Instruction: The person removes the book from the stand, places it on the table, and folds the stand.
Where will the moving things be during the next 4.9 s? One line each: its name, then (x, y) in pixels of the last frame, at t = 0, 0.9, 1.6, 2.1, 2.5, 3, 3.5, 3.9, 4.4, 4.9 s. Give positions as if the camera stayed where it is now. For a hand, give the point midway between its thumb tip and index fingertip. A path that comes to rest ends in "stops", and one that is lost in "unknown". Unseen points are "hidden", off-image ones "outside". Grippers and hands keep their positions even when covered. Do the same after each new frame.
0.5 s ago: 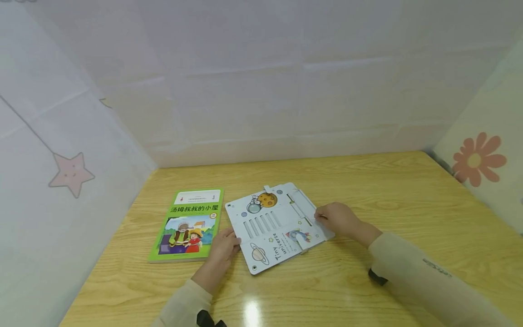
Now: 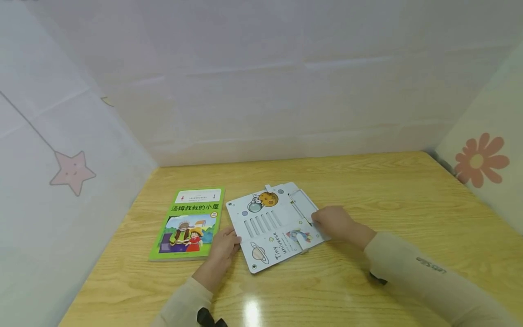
left hand: (244, 234) (245, 220) (245, 214) stops
right hand: (325, 225) (326, 232) (324, 234) (322, 234) (299, 236) (291, 243) (290, 243) (290, 243) (286, 202) (284, 185)

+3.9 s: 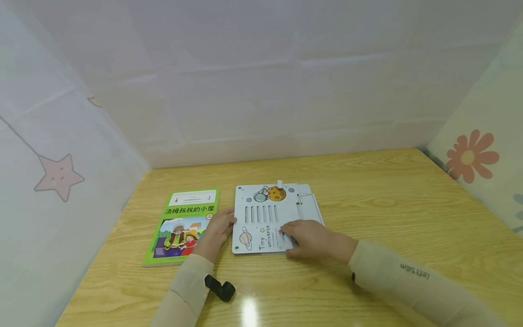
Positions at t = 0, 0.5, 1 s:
right hand: (289, 244) (283, 202) (281, 184)

